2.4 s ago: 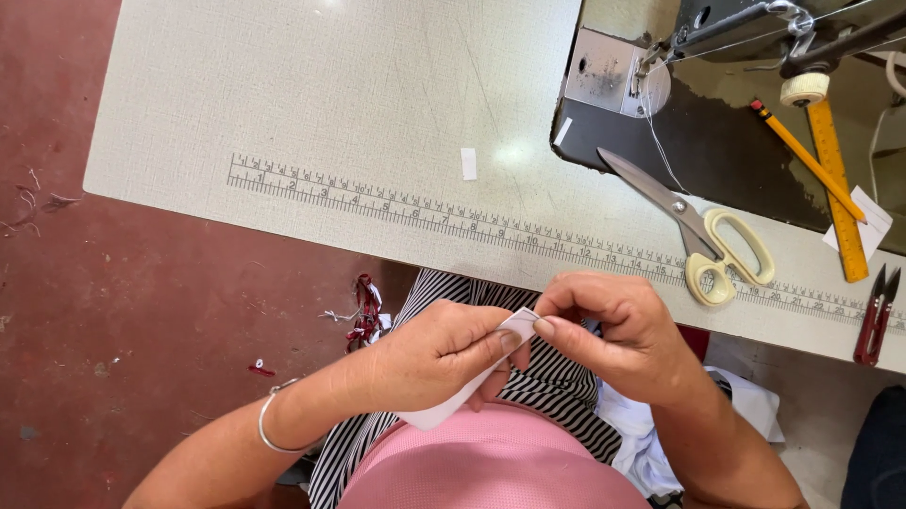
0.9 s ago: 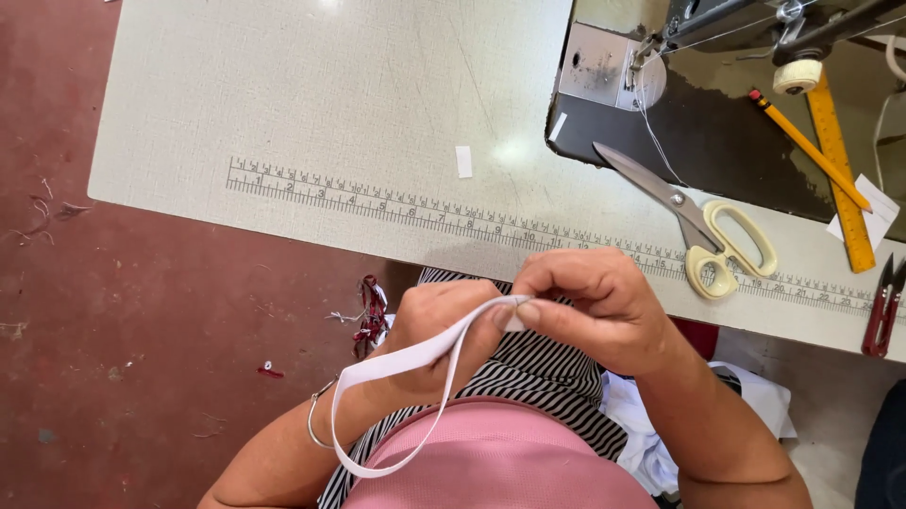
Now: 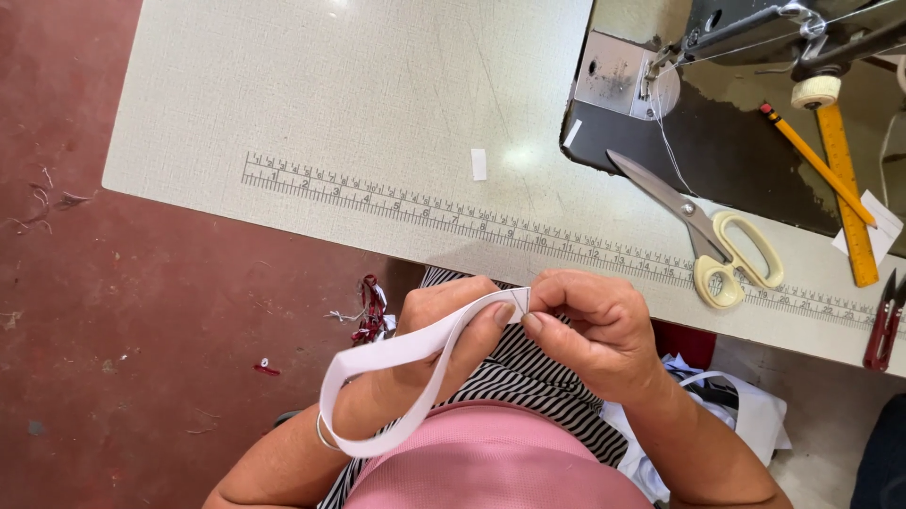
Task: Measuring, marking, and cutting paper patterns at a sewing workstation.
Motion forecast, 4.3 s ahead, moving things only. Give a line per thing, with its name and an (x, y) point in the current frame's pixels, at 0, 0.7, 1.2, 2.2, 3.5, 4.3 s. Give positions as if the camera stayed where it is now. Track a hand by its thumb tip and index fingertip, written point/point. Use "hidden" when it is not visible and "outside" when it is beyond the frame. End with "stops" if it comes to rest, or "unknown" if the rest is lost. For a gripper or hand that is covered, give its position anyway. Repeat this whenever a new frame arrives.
white paper strip: (413, 353) (382, 320) (372, 316) (365, 330) (366, 337) (360, 336)
large cream-handled scissors: (704, 230) (697, 226) (686, 240) (532, 362) stops
left hand: (500, 299)/(499, 334) (479, 280)/(455, 315) (466, 276)/(456, 319) (460, 285)/(480, 318) (461, 294)/(470, 331) (456, 293)/(463, 331)
right hand: (526, 316)/(525, 329) (711, 282)/(737, 236) (714, 306)/(713, 236) (542, 441)/(537, 334) (529, 433)/(528, 345) (524, 421)/(511, 354)

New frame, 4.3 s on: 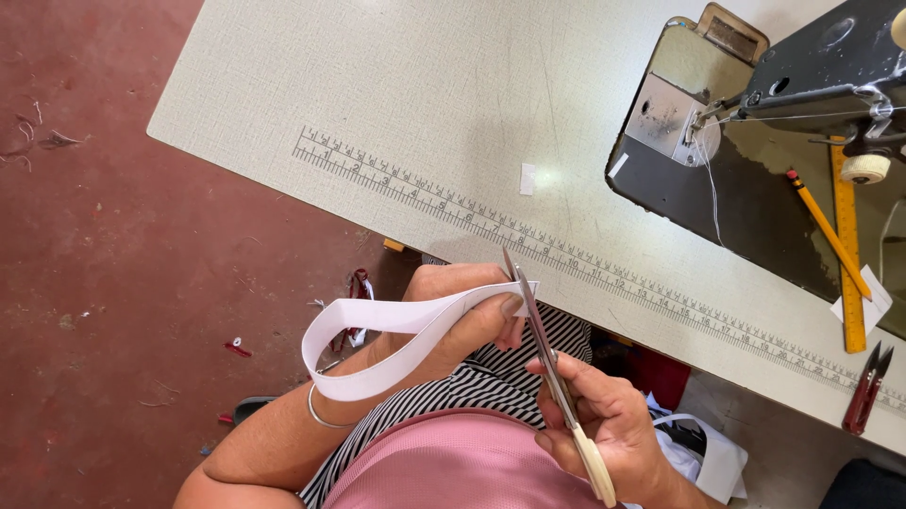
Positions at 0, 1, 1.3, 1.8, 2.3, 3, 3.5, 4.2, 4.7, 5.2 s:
white paper strip: (411, 325) (420, 327) (419, 325) (418, 325) (417, 308) (454, 313) (523, 295) (495, 303) (485, 278) (491, 264)
large cream-handled scissors: (556, 379) (556, 373) (557, 373) (554, 373) (658, 303) (736, 273) stops
left hand: (516, 297)/(511, 335) (518, 306)/(504, 350) (521, 303)/(505, 348) (521, 307)/(506, 345) (517, 288)/(513, 325) (573, 296)/(550, 341) (471, 351)/(486, 270) (431, 222)/(472, 196) (424, 195)/(448, 169) (412, 194)/(458, 161)
right hand: (534, 434)/(530, 366) (532, 435)/(529, 361) (530, 430)/(530, 361) (540, 422)/(529, 363) (637, 356)/(656, 284) (586, 314)/(569, 303) (624, 301)/(612, 308) (705, 300)/(586, 256) (826, 284)/(635, 251) (770, 267)/(621, 242)

